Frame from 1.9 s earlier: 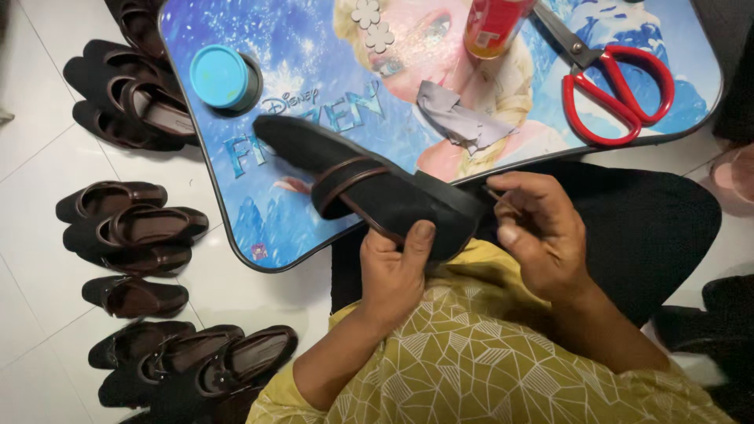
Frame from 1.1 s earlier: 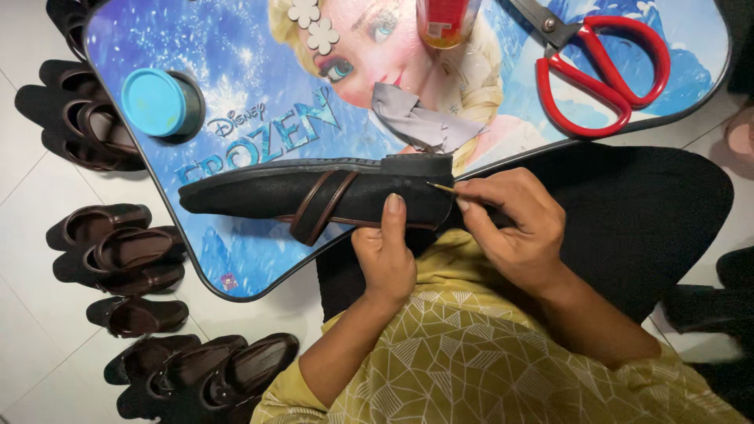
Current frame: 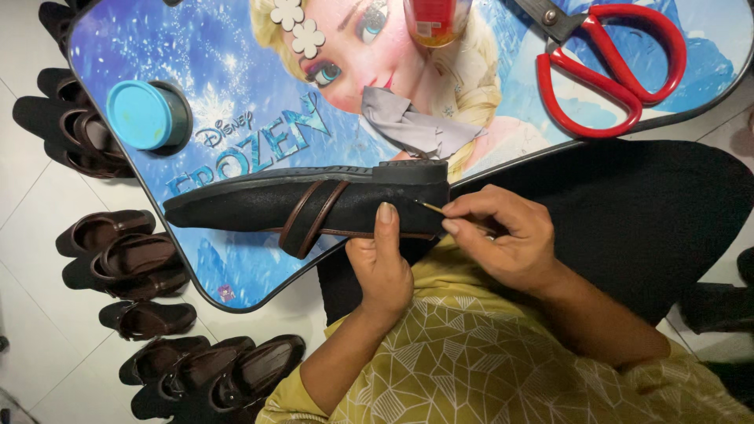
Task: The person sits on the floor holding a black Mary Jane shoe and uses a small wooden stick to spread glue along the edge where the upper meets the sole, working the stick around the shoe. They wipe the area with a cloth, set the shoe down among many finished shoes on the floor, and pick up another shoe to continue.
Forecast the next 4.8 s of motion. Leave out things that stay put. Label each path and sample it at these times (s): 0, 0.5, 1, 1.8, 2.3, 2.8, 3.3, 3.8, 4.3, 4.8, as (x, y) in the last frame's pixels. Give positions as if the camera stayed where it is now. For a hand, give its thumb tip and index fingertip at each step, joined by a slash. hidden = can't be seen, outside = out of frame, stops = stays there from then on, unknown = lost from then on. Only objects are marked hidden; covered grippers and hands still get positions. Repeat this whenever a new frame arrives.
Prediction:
small wooden stick: (437, 210) (444, 204) (441, 203) (433, 216) (427, 230) (441, 210) (438, 211) (450, 194) (439, 204) (431, 209)
left hand: (386, 204)/(411, 222) (387, 213)/(412, 218) (387, 213)/(412, 229) (387, 215)/(409, 232) (386, 218)/(409, 225) (387, 213)/(400, 182) (378, 203)/(400, 173) (376, 203)/(401, 227) (375, 202)/(402, 222) (377, 203)/(405, 218)
right hand: (456, 218)/(458, 206) (458, 215)/(460, 205) (455, 212)/(455, 202) (453, 218)/(455, 208) (451, 226)/(451, 216) (460, 213)/(461, 206) (455, 216)/(459, 208) (462, 203)/(469, 194) (449, 209)/(455, 201) (445, 212)/(451, 207)

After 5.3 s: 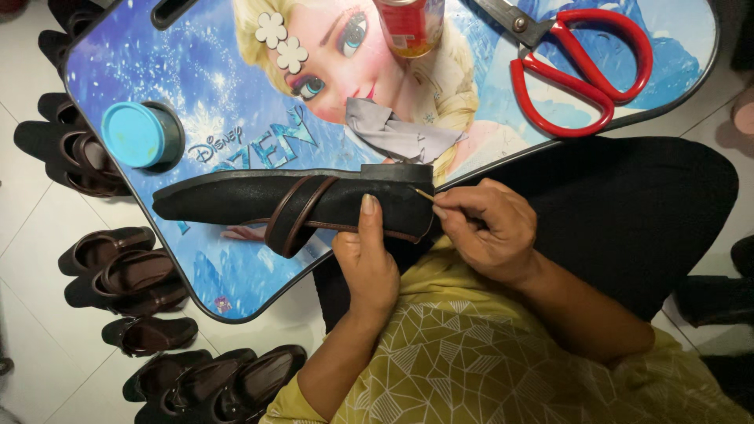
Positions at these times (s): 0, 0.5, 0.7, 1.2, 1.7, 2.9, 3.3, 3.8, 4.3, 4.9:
left hand: (369, 205)/(398, 219) (371, 203)/(398, 199) (370, 200)/(391, 181) (369, 204)/(397, 213) (370, 204)/(399, 216) (373, 205)/(399, 204) (371, 201)/(398, 208) (374, 203)/(392, 177) (390, 207)/(391, 175) (398, 202)/(417, 205)
right hand: (435, 208)/(442, 202) (439, 206)/(445, 200) (440, 208)/(445, 203) (440, 209)/(445, 201) (435, 208)/(437, 199) (441, 206)/(446, 198) (449, 203)/(454, 197) (452, 203)/(461, 189) (437, 207)/(434, 197) (441, 207)/(437, 197)

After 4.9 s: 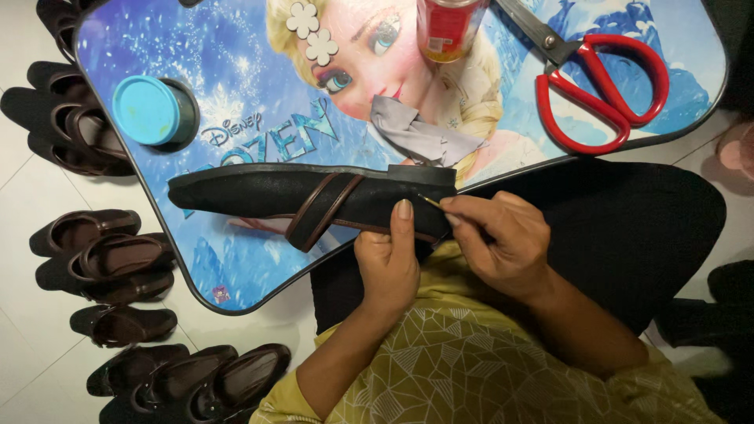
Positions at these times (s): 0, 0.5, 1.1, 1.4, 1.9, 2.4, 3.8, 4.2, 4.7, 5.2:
small wooden stick: (436, 205) (435, 202) (441, 200) (438, 198) (441, 196) (433, 204) (457, 183) (453, 193) (442, 198) (439, 206)
left hand: (405, 209)/(423, 214) (406, 204)/(421, 200) (406, 201)/(422, 221) (404, 200)/(420, 219) (401, 201)/(423, 220) (399, 199)/(423, 210) (401, 198)/(423, 224) (436, 213)/(434, 205) stops
right hand: (449, 217)/(448, 207) (451, 212)/(451, 203) (452, 211)/(454, 202) (455, 207)/(452, 196) (449, 212)/(454, 198) (452, 207)/(452, 198) (468, 194)/(469, 184) (471, 203)/(470, 190) (460, 210)/(458, 199) (454, 212)/(454, 201)

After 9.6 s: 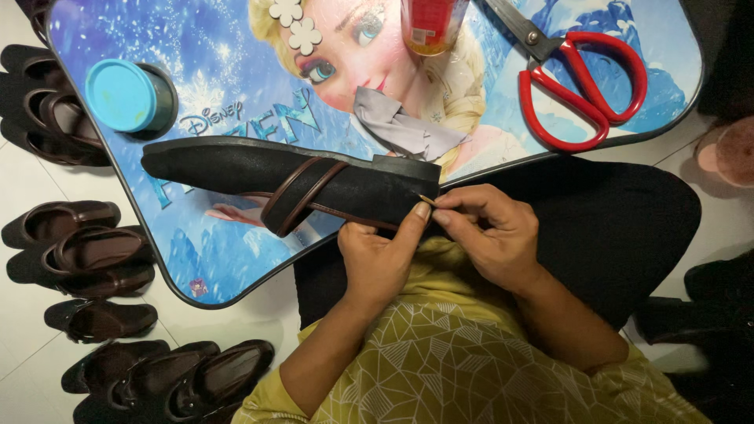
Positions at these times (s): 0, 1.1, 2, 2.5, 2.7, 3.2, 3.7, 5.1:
small wooden stick: (429, 201) (444, 185) (432, 197) (430, 199) (436, 188) (434, 194) stops
right hand: (443, 212)/(445, 200) (455, 199)/(457, 191) (450, 197)/(454, 189) (445, 208)/(448, 198) (450, 201)/(453, 191) (447, 200)/(446, 190) (452, 202)/(454, 187) (446, 203)/(453, 193)

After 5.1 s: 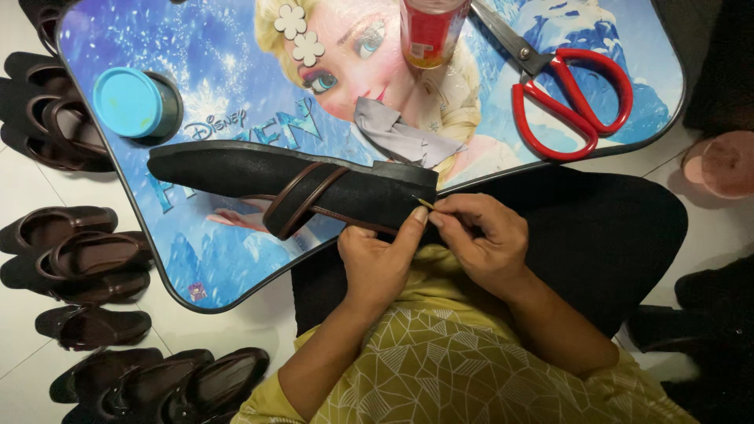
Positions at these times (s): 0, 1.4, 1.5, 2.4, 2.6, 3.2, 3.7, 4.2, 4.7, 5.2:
black Mary Jane shoe with brown-trimmed strap: (300, 186) (301, 186) (301, 187) (301, 188) (300, 188) (300, 187) (301, 187) (302, 189) (277, 194) (285, 134)
small wooden stick: (428, 205) (426, 207) (429, 205) (432, 208) (431, 212) (441, 198) (437, 204) (467, 151) (465, 142) (463, 132)
light gray cloth: (399, 135) (399, 135) (399, 135) (399, 135) (399, 135) (399, 135) (399, 135) (399, 135) (396, 123) (473, 62)
left hand: (421, 213)/(420, 209) (421, 212)/(419, 209) (422, 213)/(419, 210) (418, 216)/(421, 209) (420, 214)/(421, 210) (420, 215)/(420, 206) (424, 214)/(421, 208) (390, 209)/(403, 226) (330, 233)/(342, 236) (338, 188)/(341, 196)
right hand: (443, 210)/(450, 200) (440, 215)/(443, 205) (442, 216)/(446, 206) (448, 212)/(443, 207) (447, 215)/(446, 209) (451, 210)/(454, 202) (452, 211)/(454, 204) (479, 164)/(484, 155) (410, 122)/(414, 96) (482, 32)/(484, 14)

